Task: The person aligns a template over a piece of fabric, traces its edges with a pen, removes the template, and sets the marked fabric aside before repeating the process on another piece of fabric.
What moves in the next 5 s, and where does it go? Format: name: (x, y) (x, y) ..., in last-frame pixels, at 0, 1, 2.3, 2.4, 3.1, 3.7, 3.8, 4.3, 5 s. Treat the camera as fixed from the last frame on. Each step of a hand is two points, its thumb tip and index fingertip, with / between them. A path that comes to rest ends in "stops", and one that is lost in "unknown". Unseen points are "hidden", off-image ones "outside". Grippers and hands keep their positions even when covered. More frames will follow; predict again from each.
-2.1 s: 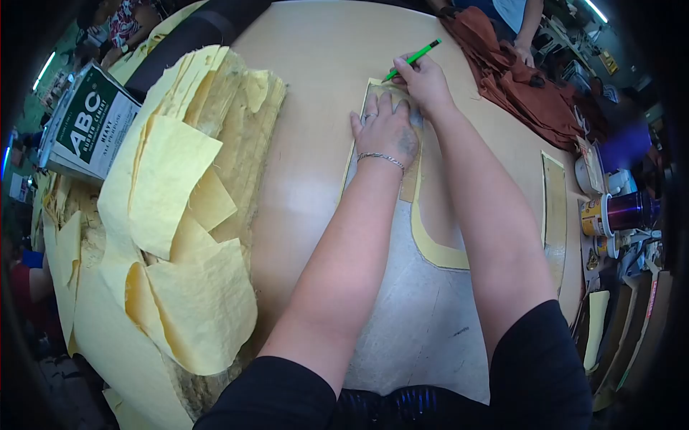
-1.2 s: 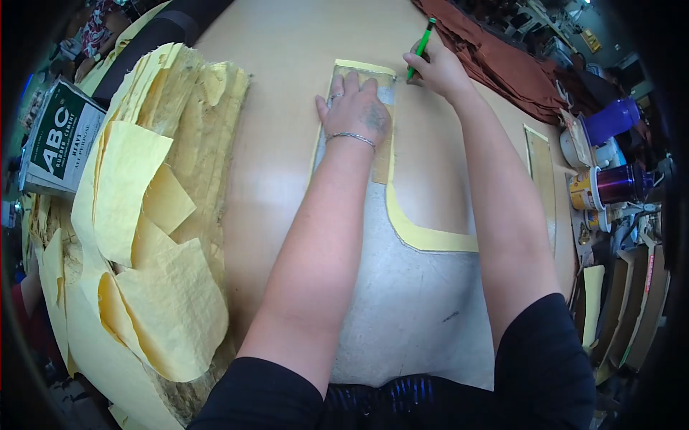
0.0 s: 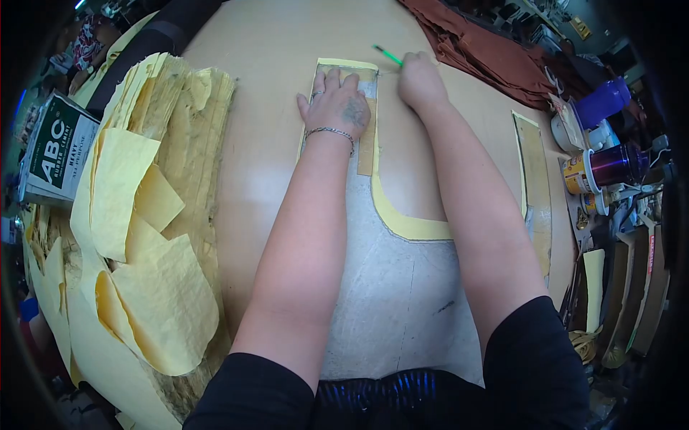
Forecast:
green pen: (391, 57) (398, 85) (390, 65) (389, 186) (416, 219) (422, 177) (445, 167) (425, 167) (511, 236)
left hand: (357, 93)/(352, 76) (359, 93)/(357, 74) (359, 93)/(357, 75) (360, 92)/(357, 75) (386, 251)/(353, 187) (391, 258)/(349, 185) (394, 259)/(348, 184) (397, 249)/(354, 197) unknown
right hand: (397, 72)/(407, 69) (384, 85)/(388, 89) (375, 77)/(385, 76) (376, 184)/(377, 170) (392, 225)/(403, 221) (406, 178)/(401, 175) (436, 163)/(422, 165) (414, 159)/(408, 162) (496, 237)/(495, 235)

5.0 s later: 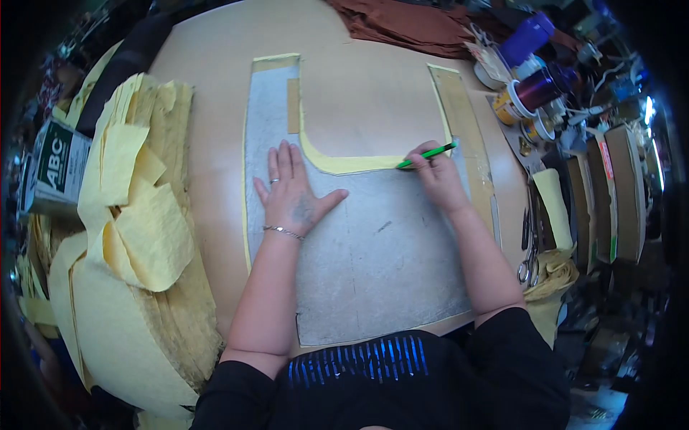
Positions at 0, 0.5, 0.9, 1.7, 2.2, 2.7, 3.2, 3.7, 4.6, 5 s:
green pen: (427, 155) (471, 148) (380, 140) (473, 143) (465, 137) (459, 94) (450, 52) (454, 133) (461, 58) (451, 55)
right hand: (412, 157)/(413, 158) (461, 150)/(460, 151) (370, 156)/(376, 150) (464, 143)/(460, 147) (452, 151)/(456, 148) (447, 109)/(452, 108) (433, 54)/(436, 55) (436, 143)/(438, 141) (450, 51)/(448, 56) (437, 55)/(443, 58)

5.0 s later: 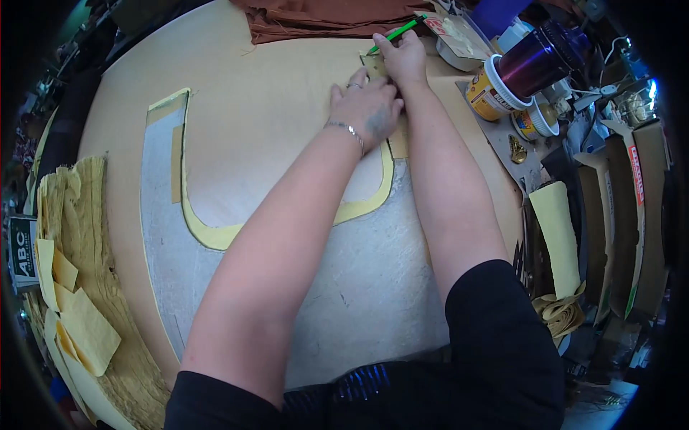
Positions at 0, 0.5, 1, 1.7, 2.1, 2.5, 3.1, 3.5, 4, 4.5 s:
green pen: (395, 33) (375, 44) (446, 48) (467, 103) (496, 183) (497, 195) (494, 183) (506, 330) (500, 316) (502, 311)
left hand: (397, 105)/(390, 92) (402, 110)/(394, 80) (418, 128)/(405, 84) (422, 142)/(405, 88) (421, 138)/(404, 88) (469, 285)/(471, 221) (464, 296)/(467, 225) unknown
right hand: (374, 37)/(385, 39) (369, 36)/(382, 31) (423, 47)/(431, 49) (447, 103)/(451, 102) (473, 186)/(477, 189) (480, 204)/(487, 203) (477, 199)/(483, 192) (488, 329)/(495, 323) (487, 320)/(494, 313) (497, 324)/(495, 315)

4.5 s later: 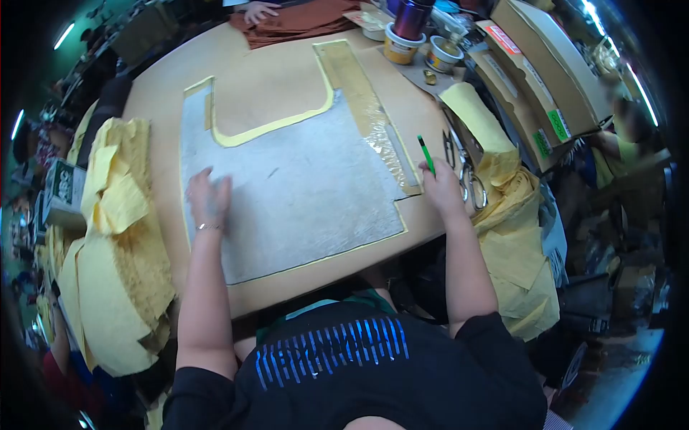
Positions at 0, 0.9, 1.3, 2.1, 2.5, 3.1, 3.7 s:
green pen: (427, 157) (445, 161) (411, 154) (406, 154) (411, 149) (411, 146) (415, 143)
grey U-shaped template: (293, 177) (309, 188) (310, 195) (312, 187) (310, 177) (334, 157) (343, 151)
yellow U-shaped fabric piece: (273, 126) (273, 126) (273, 126) (290, 132) (132, 245) outside outside
left hand: (226, 179)/(208, 169) (189, 224)/(186, 219) (201, 227)/(188, 228) (174, 218)/(179, 211) unknown
right hand: (427, 168)/(425, 164) (427, 174)/(433, 165) (406, 169)/(420, 160) (402, 164)/(417, 158) (403, 158)/(421, 153) (403, 150)/(423, 145) (410, 154)/(424, 150)

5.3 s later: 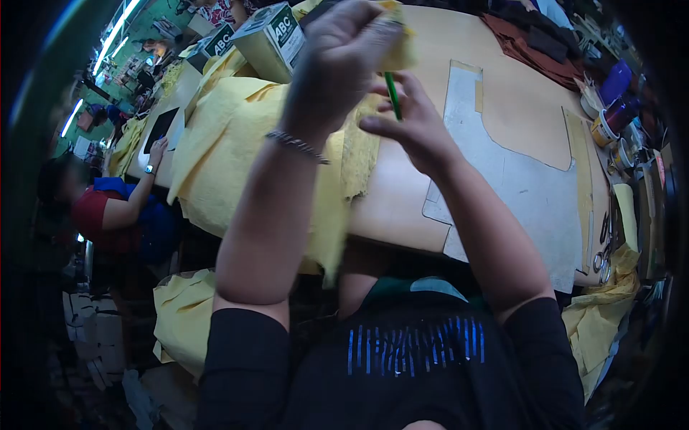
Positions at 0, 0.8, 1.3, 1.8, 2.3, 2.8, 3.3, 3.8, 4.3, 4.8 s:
green pen: (393, 96) (580, 203) (606, 230) (589, 244) (570, 275) (605, 287) hidden (615, 195) (593, 224) (591, 234)
yellow U-shaped fabric piece: (323, 161) (393, 170) (537, 221) (515, 223) (500, 217) (479, 233) (536, 55) (497, 161) (483, 192) (480, 202)
left hand: (377, 29)/(383, 18) (205, 105)/(204, 116) (200, 107)/(182, 105) (267, 31)/(260, 14) (491, 192)/(488, 165) (452, 150)/(446, 163) outside (427, 98)/(436, 110) (440, 174)/(431, 160) (422, 189)/(409, 163)
right hand: (367, 124)/(381, 81) (560, 136)/(545, 125) (598, 221)/(600, 225) (578, 245)/(589, 251) (565, 272)/(576, 282) (601, 278)/(600, 282) (641, 110)/(638, 106) (604, 191)/(602, 192) (585, 229)/(590, 232) (582, 241)/(590, 244)

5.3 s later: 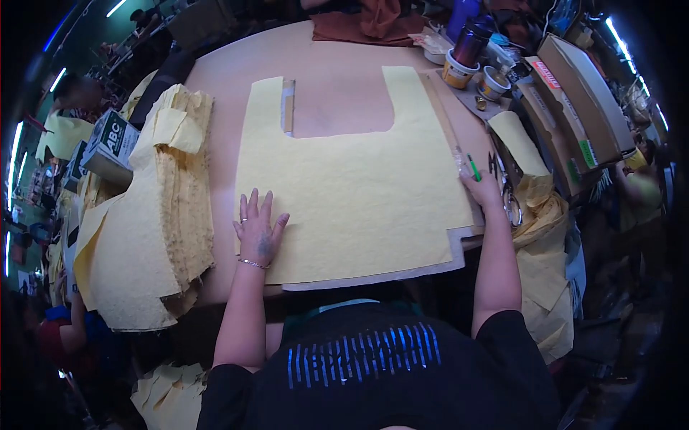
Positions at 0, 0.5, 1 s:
green pen: (474, 169) (491, 162) (610, 176)
grey U-shaped template: (377, 277) (383, 281) (513, 128)
right hand: (462, 178)/(473, 179) (473, 168)/(475, 157) (589, 160)/(592, 153)

